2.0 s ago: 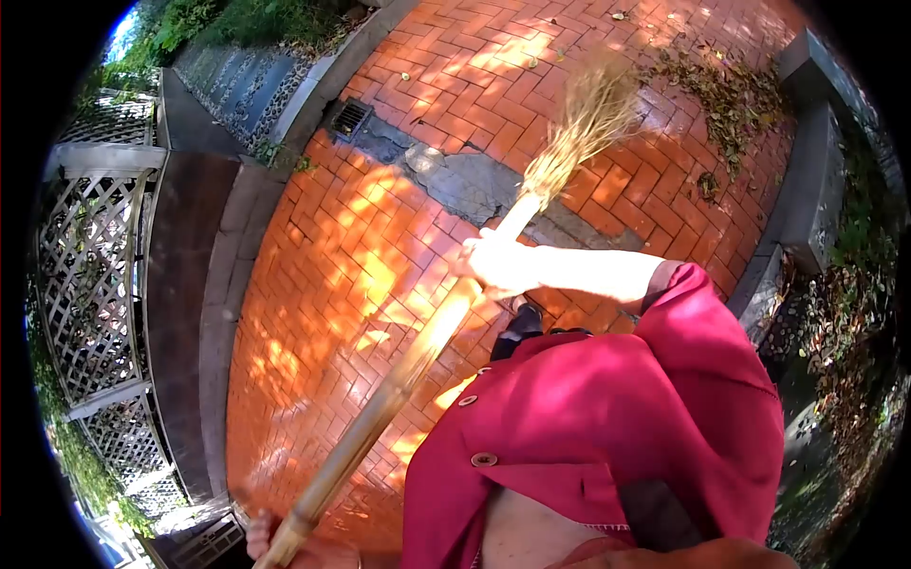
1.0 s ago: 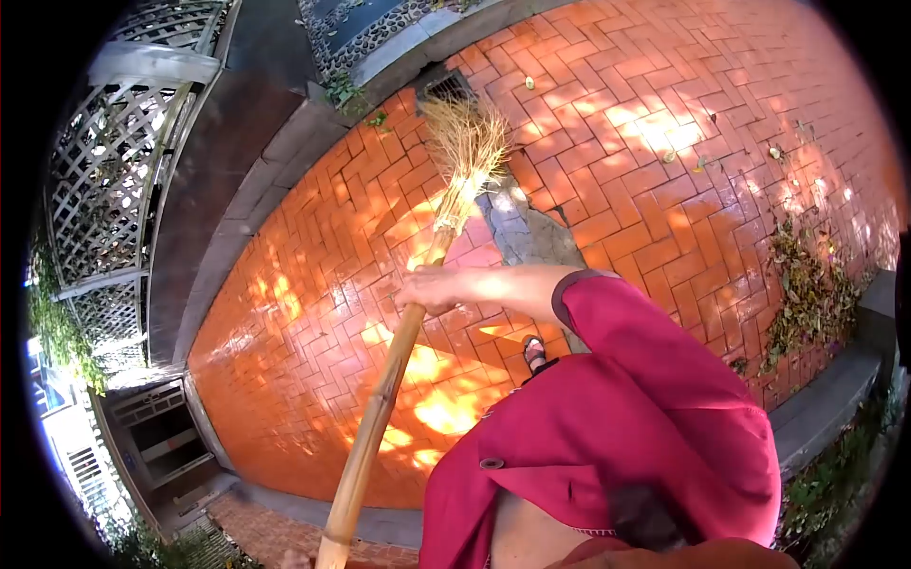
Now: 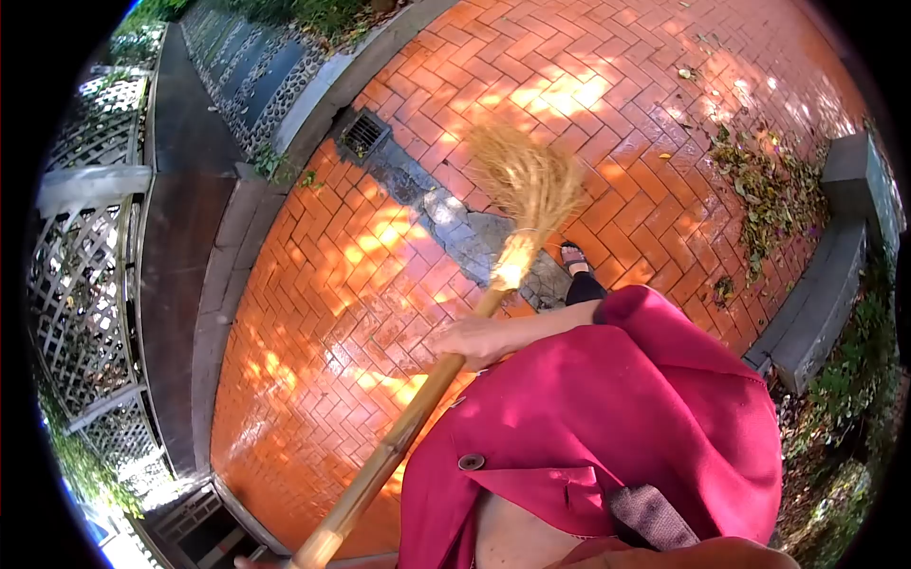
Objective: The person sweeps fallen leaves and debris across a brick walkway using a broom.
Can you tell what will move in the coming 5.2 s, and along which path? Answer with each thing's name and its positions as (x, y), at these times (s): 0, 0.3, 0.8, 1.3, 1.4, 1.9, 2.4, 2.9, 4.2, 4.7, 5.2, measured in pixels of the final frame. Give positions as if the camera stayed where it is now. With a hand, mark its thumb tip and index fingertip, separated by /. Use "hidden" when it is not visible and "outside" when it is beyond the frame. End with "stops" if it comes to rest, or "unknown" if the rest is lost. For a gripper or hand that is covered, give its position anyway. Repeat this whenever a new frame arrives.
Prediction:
straw broom with bamboo handle: (550, 215) (611, 184) (689, 161) (723, 127) (730, 92) (747, 16) outside outside hidden (784, 79) (794, 89)

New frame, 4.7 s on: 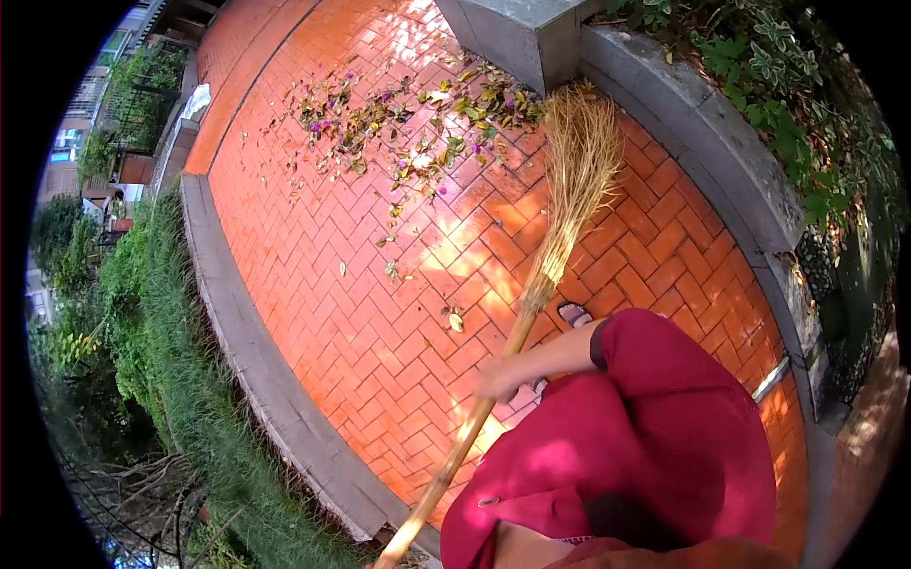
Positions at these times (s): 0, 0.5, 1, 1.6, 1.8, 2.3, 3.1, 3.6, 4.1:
straw broom with bamboo handle: (498, 376) (511, 361) (525, 347) (513, 352) (498, 412) (491, 373) (481, 414) (401, 290) (469, 375)
left hand: (361, 562)/(373, 552) (376, 549)/(387, 541) (387, 548)/(404, 543) (392, 538)/(405, 530) outside outside/(389, 563) outside outside outside
right hand: (507, 391)/(504, 391) (530, 357)/(528, 359) (544, 341)/(540, 346) (536, 336)/(532, 341) (510, 413)/(506, 414) (511, 364)/(509, 366) (484, 422)/(479, 422) (409, 292)/(401, 290) (458, 391)/(453, 388)

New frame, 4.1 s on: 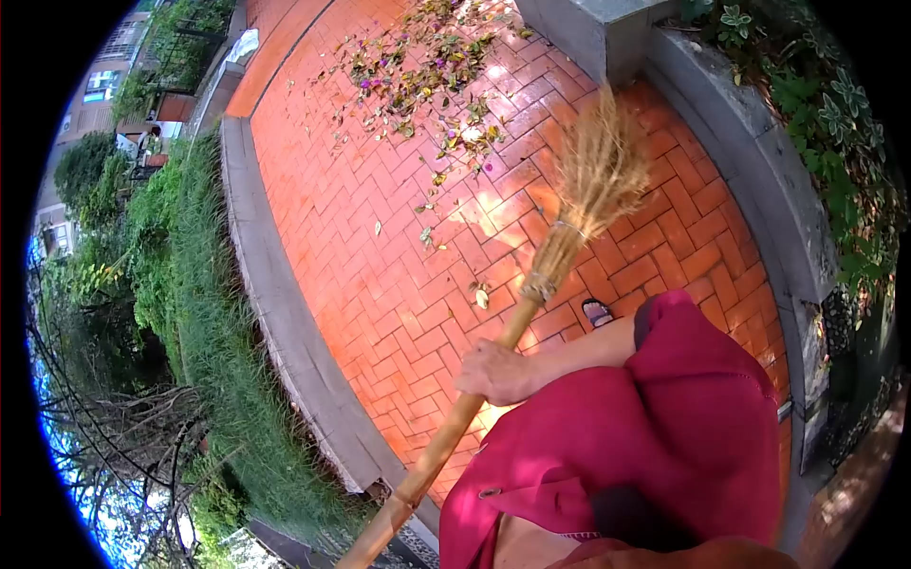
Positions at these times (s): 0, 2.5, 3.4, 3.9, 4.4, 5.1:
straw broom with bamboo handle: (487, 378) (598, 382) (517, 342) (435, 97) (325, 155) (292, 160)
left hand: outside outside outside (370, 243)/(372, 244) (240, 415)/(246, 399) (234, 316)/(239, 314)
right hand: (474, 386)/(470, 384) (612, 384)/(600, 391) (534, 348)/(531, 354) (475, 108)/(468, 111) (350, 173)/(346, 173) (335, 155)/(332, 159)

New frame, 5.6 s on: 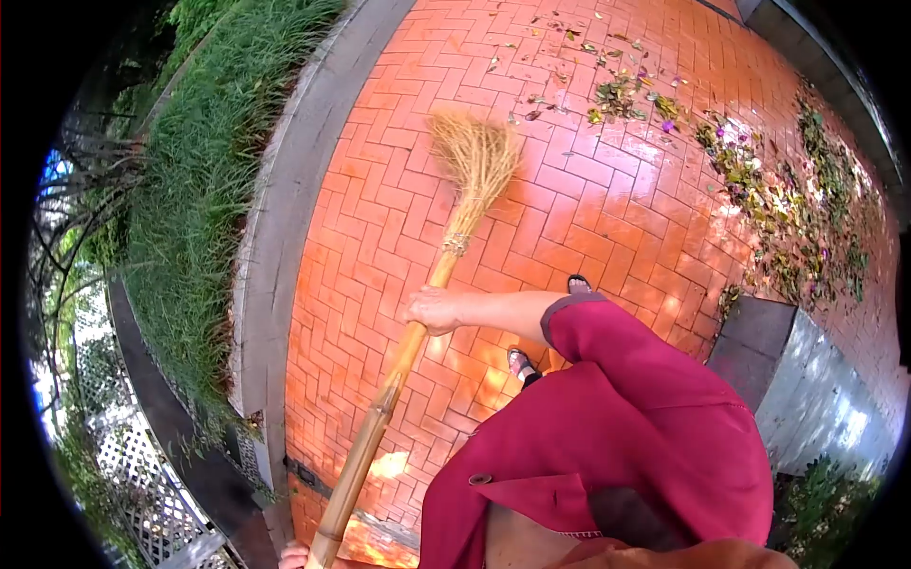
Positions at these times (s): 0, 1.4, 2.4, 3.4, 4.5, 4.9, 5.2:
straw broom with bamboo handle: (423, 319) (519, 59) outside outside outside outside outside
left hand: outside/(297, 568) (317, 84)/(323, 86) outside outside unknown
right hand: (422, 327)/(416, 324) (556, 110)/(554, 101) (506, 9)/(503, 3) outside outside outside outside

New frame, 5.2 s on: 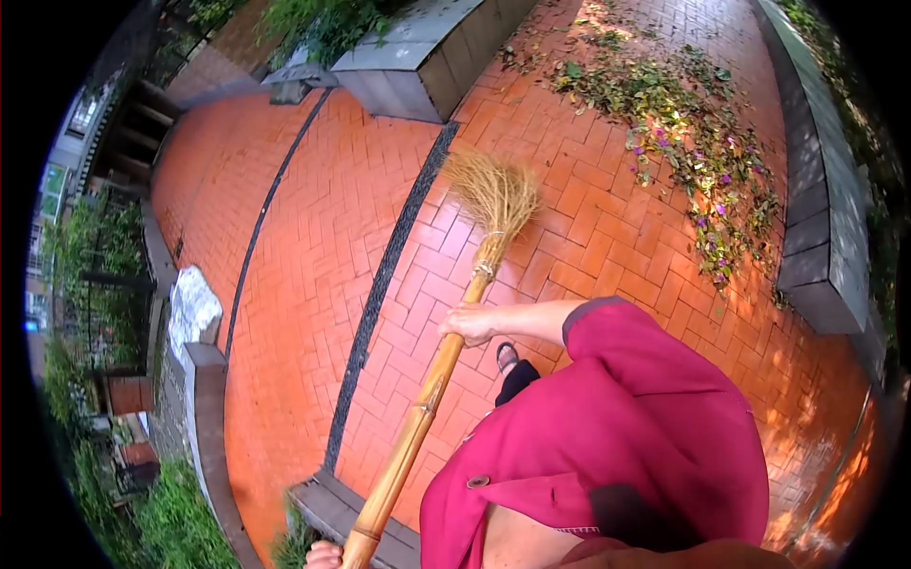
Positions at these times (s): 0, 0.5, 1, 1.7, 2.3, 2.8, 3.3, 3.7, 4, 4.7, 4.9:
straw broom with bamboo handle: (457, 334) (595, 279) (647, 155) (622, 119) (587, 49) (838, 145) (819, 355) (807, 431) (848, 398) (807, 420) (808, 399)
left hand: outside/(317, 567) (325, 227)/(332, 219) (501, 40)/(486, 55) outside outside (694, 61)/(695, 60) (750, 367)/(763, 385) (780, 438)/(780, 446) (814, 414)/(815, 415) (796, 420)/(798, 424) (781, 410)/(784, 408)
right hand: (462, 341)/(447, 340) (611, 300)/(610, 288) (621, 185)/(619, 179) (601, 163)/(598, 155) (557, 70)/(558, 60) (820, 127)/(826, 132) unknown

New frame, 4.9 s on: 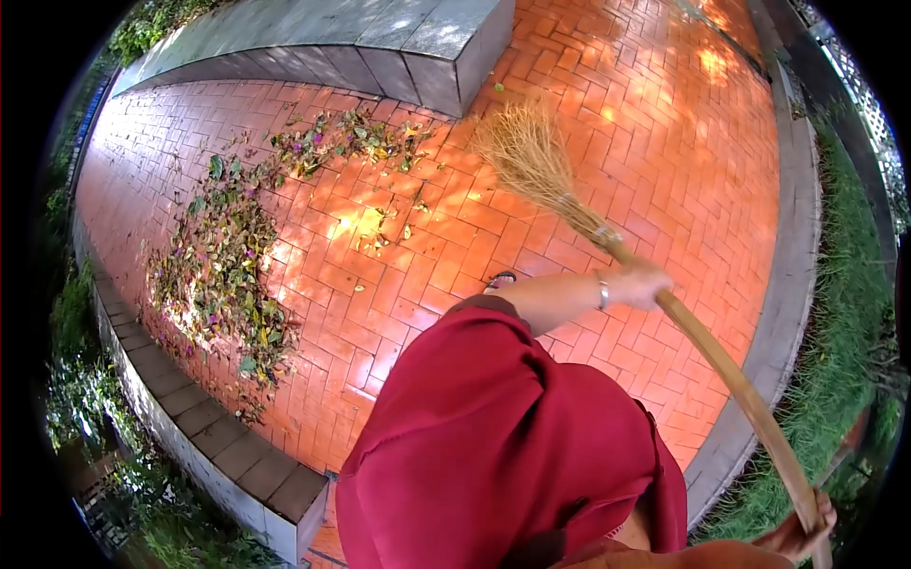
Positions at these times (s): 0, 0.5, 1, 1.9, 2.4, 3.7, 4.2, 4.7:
straw broom with bamboo handle: (658, 293) (538, 347) (361, 280) (386, 442) (358, 386) (244, 166) (272, 126) (245, 49)
left hand: (651, 306)/(650, 299) (526, 334)/(532, 331) (386, 273)/(386, 266) (405, 434)/(405, 427) (362, 387)/(364, 387) (270, 179)/(272, 175) (229, 117)/(229, 117) (230, 61)/(233, 56)
right hand: (829, 521)/(826, 511) (721, 520)/(723, 513) (534, 453)/(537, 445) outside outside (267, 148)/(273, 157) (330, 342)/(338, 335) unknown

